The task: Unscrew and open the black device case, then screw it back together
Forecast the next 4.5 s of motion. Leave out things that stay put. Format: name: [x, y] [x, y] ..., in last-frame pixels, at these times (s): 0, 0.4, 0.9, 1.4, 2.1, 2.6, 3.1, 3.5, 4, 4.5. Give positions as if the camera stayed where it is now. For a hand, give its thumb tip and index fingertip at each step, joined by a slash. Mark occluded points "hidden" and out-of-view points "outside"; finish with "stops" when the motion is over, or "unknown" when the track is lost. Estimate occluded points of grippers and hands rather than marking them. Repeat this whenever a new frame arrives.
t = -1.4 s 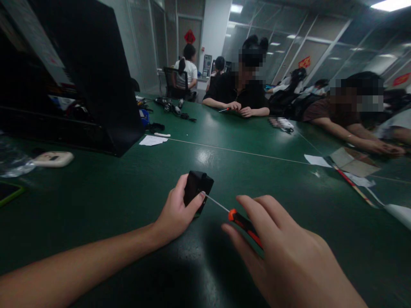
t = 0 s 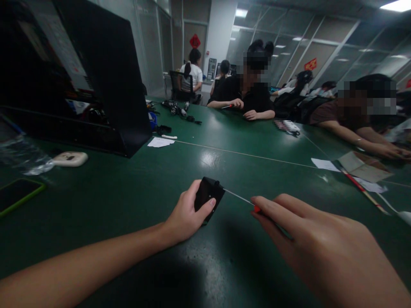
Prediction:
orange and black screwdriver: [258, 209] [259, 208] [254, 208] [245, 202] [242, 202] [254, 208] [248, 208] [250, 208] [258, 211] [266, 214]
black device case with green circuit board: [207, 200] [206, 201] [206, 199] [204, 198] [202, 195] [205, 200] [206, 202] [207, 204] [213, 215] [211, 206]
flat black case cover: [210, 201] [209, 201] [209, 200] [207, 198] [204, 196] [207, 201] [208, 202] [210, 204] [216, 215] [214, 206]
left hand: [215, 198]/[213, 189] [214, 196]/[213, 190] [214, 197]/[213, 191] [212, 195]/[211, 186] [211, 195]/[208, 186] [213, 197]/[210, 189] [214, 198]/[211, 191] [216, 201]/[212, 196] [223, 227]/[223, 205] [221, 216]/[218, 199]
right hand: [270, 213]/[256, 209] [270, 213]/[257, 206] [273, 215]/[253, 205] [278, 221]/[246, 205] [256, 215]/[240, 201] [272, 226]/[255, 212] [269, 228]/[248, 215] [277, 227]/[250, 212] unknown

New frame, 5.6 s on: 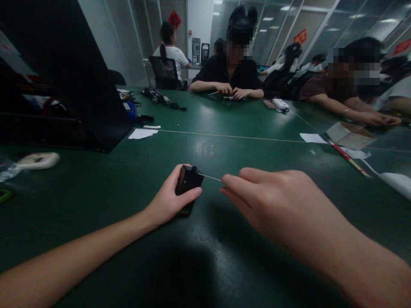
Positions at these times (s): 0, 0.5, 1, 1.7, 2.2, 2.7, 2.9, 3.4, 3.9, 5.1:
orange and black screwdriver: [225, 183] [237, 190] [232, 189] [219, 187] [219, 189] [220, 189] [219, 192] [212, 186] [209, 186] [220, 181]
black device case with green circuit board: [187, 189] [195, 199] [196, 201] [197, 198] [194, 199] stops
flat black case cover: [190, 190] [197, 198] [196, 198] [197, 194] [194, 195] [193, 196] [194, 196] [194, 195] [194, 196] [177, 157]
left hand: [201, 186]/[195, 174] [207, 211]/[212, 194] [201, 218]/[203, 181] [201, 205]/[204, 185] [189, 208]/[196, 187] [189, 207]/[196, 186] [189, 209]/[197, 186] [190, 210]/[198, 186] [191, 209]/[198, 187] [173, 156]/[186, 153]
right hand: [237, 187]/[232, 192] [230, 199]/[226, 199] [226, 195]/[225, 200] [221, 188]/[213, 180] [221, 190]/[216, 184] [223, 190]/[218, 185] [220, 190]/[216, 184] [215, 189]/[205, 185] [216, 188]/[204, 185] [198, 224]/[204, 183]

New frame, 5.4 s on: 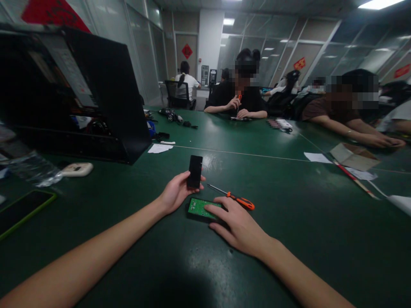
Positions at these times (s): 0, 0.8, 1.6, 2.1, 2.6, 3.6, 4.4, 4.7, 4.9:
black device case with green circuit board: [205, 210] [231, 195] [232, 192] [227, 196] [228, 197] [219, 204] [219, 202] [214, 200] [213, 200]
flat black case cover: [195, 172] [198, 172] [205, 182] [214, 186] [218, 194] [219, 202] [219, 199] [214, 196] [213, 197]
left hand: [191, 172]/[202, 171] [195, 173]/[205, 171] [205, 186]/[212, 181] [215, 198]/[217, 185] [219, 207]/[220, 189] [221, 221]/[221, 184] [204, 188]/[214, 190] [200, 179]/[207, 182] [216, 199]/[209, 182]
right hand: [212, 225]/[204, 206] [240, 185]/[232, 180] [236, 189]/[241, 170] [230, 196]/[236, 171] [227, 201]/[233, 174] [234, 189]/[227, 186] [229, 191]/[222, 191] [224, 195]/[214, 193] [224, 196]/[214, 193]

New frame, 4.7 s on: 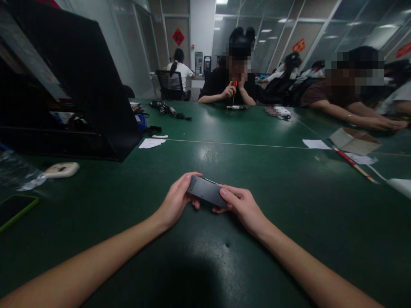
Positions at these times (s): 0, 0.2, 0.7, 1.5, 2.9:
orange and black screwdriver: [222, 187] [222, 187] [222, 187] [233, 181] [218, 195]
black device case with green circuit board: [208, 194] [207, 195] [202, 189] [188, 174] [193, 177]
flat black case cover: [208, 191] [207, 191] [203, 186] [188, 172] [196, 177]
left hand: [192, 174]/[201, 176] [209, 193]/[203, 176] [214, 200]/[212, 181] [203, 183]/[198, 178] [205, 191]/[201, 178]
right hand: [218, 189]/[209, 187] [218, 190]/[208, 187] [211, 199]/[203, 189] [241, 183]/[236, 178] [237, 206]/[222, 186]

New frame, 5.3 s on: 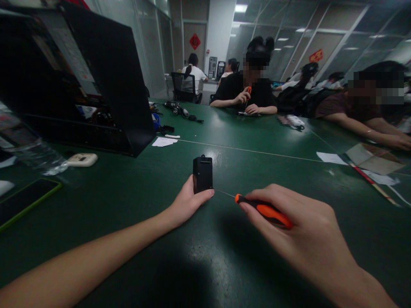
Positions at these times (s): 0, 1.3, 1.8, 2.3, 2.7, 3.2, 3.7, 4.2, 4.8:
orange and black screwdriver: [245, 201] [242, 204] [248, 210] [247, 207] [247, 207] [246, 209] [244, 209] [239, 202] [232, 209]
black device case with green circuit board: [202, 176] [208, 182] [211, 186] [211, 186] [211, 186] [211, 186] [210, 185] [207, 182] [196, 174]
flat black case cover: [204, 176] [209, 182] [214, 186] [213, 186] [213, 186] [213, 186] [212, 185] [208, 181] [196, 171]
left hand: [214, 189]/[208, 180] [218, 198]/[213, 185] [220, 203]/[215, 187] [221, 202]/[215, 187] [220, 203]/[215, 187] [220, 203]/[215, 188] [220, 202]/[215, 188] [219, 196]/[212, 186] [207, 176]/[204, 178]
right hand: [248, 207]/[244, 203] [249, 212]/[242, 204] [248, 220]/[247, 210] [248, 217]/[247, 200] [254, 215]/[242, 201] [249, 219]/[246, 207] [248, 219]/[242, 207] [250, 209]/[234, 198] [241, 218]/[229, 208]

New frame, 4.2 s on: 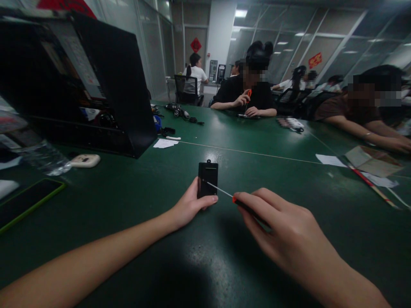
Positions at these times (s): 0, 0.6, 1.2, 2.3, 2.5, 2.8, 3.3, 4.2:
orange and black screwdriver: [238, 202] [231, 209] [229, 209] [217, 207] [220, 209] [218, 207] [217, 206] [229, 193]
black device case with green circuit board: [207, 183] [196, 175] [197, 176] [192, 174] [197, 179] [195, 177] [200, 180] [207, 187]
flat black case cover: [208, 182] [197, 172] [198, 173] [193, 173] [201, 177] [198, 175] [202, 178] [207, 182]
left hand: [219, 196]/[212, 187] [207, 177]/[205, 179] [211, 179]/[205, 178] [197, 170]/[198, 174] [191, 171]/[201, 175] [188, 168]/[198, 174] [193, 170]/[205, 181] [201, 173]/[212, 198]
right hand: [249, 209]/[234, 199] [240, 218]/[229, 209] [240, 220]/[228, 211] [230, 219]/[216, 206] [219, 211]/[208, 207] [221, 217]/[212, 205] [215, 211]/[207, 203] [243, 197]/[229, 188]

